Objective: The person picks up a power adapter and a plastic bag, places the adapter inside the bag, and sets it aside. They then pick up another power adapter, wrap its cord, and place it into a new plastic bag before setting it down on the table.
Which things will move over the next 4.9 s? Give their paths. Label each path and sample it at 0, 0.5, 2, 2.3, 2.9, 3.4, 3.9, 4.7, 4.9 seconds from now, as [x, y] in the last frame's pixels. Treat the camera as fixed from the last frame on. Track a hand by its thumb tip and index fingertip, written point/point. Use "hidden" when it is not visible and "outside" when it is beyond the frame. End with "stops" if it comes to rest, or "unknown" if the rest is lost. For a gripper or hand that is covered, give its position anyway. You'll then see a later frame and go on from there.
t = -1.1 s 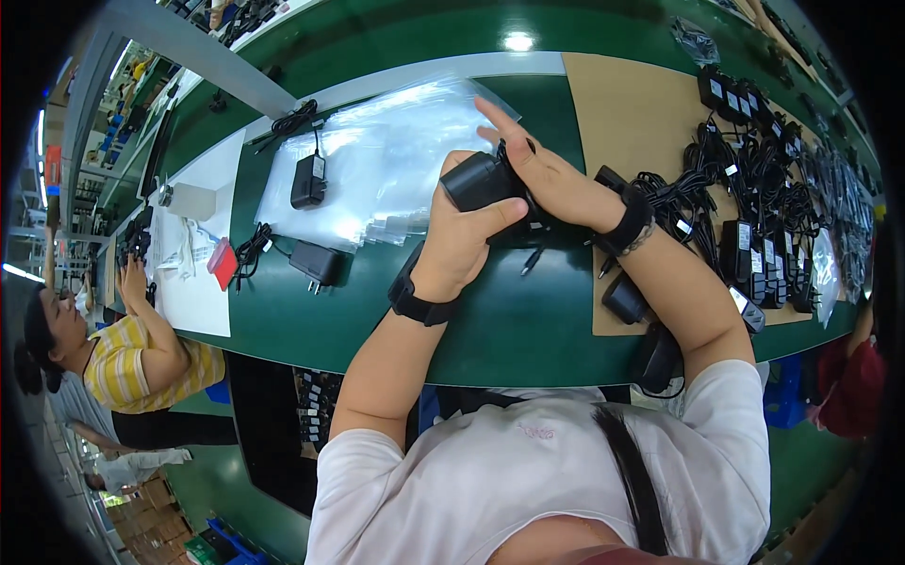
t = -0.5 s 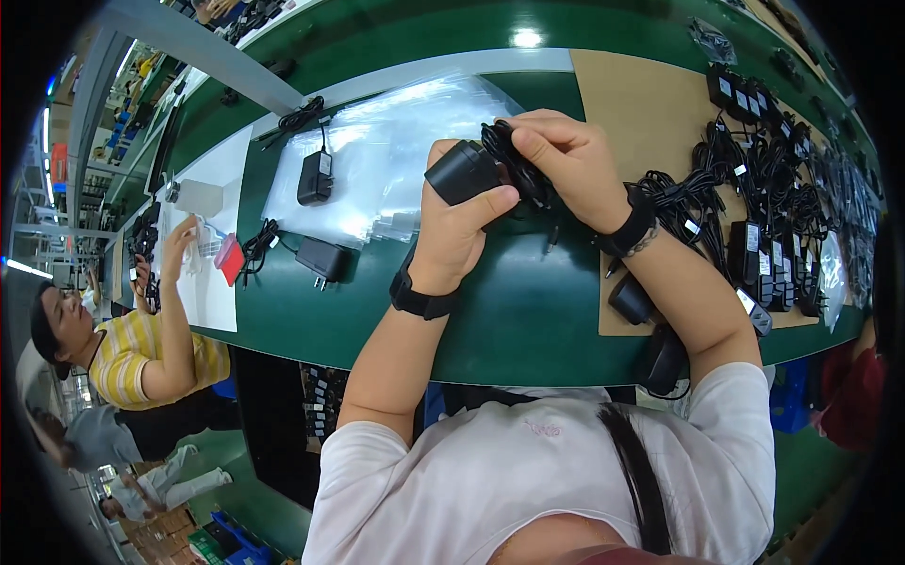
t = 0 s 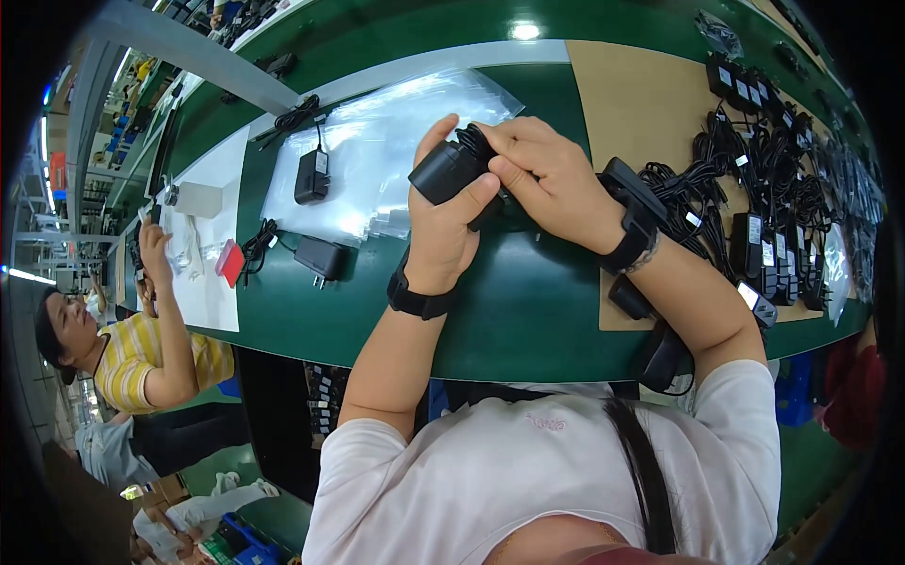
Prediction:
black power adapter with bundled cord: [450, 169] [425, 161] [550, 55] [534, 68] [526, 78] [526, 78] [522, 88] [539, 71] [534, 71]
clear plastic bag: [382, 153] [382, 153] [382, 153] [392, 168] [384, 178] [371, 185] [370, 174] [390, 184] [391, 180]
left hand: [500, 181]/[461, 123] [467, 166]/[442, 121] [448, 156]/[392, 116] [416, 182]/[377, 168] [366, 174]/[359, 184] [336, 163]/[323, 178] [302, 154]/[281, 174] [468, 136]/[437, 142] [458, 147]/[448, 152]
right hand: [498, 163]/[479, 132] [493, 170]/[468, 128] [571, 60]/[546, 68] [562, 66]/[541, 74] [553, 73]/[536, 81] [552, 75]/[536, 84] [548, 82]/[533, 93] [563, 71]/[549, 79] [560, 71]/[546, 81]

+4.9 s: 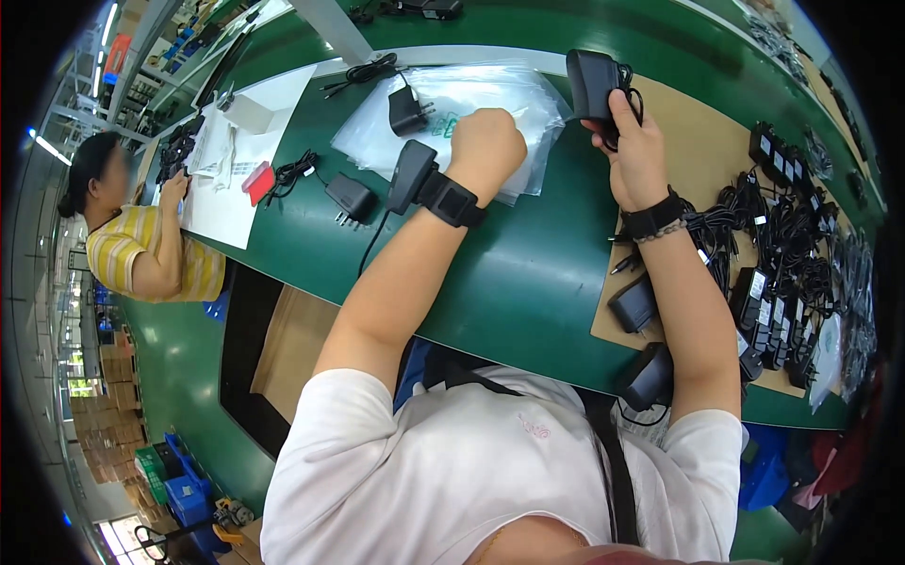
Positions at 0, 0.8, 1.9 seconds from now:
black power adapter with bundled cord: [595, 86] [595, 88] [570, 94]
clear plastic bag: [450, 130] [425, 156] [467, 141]
left hand: [509, 134]/[499, 137] [466, 134]/[461, 134] [522, 135]/[507, 136]
right hand: [618, 92]/[603, 98] [617, 93]/[603, 97] [586, 106]/[591, 88]

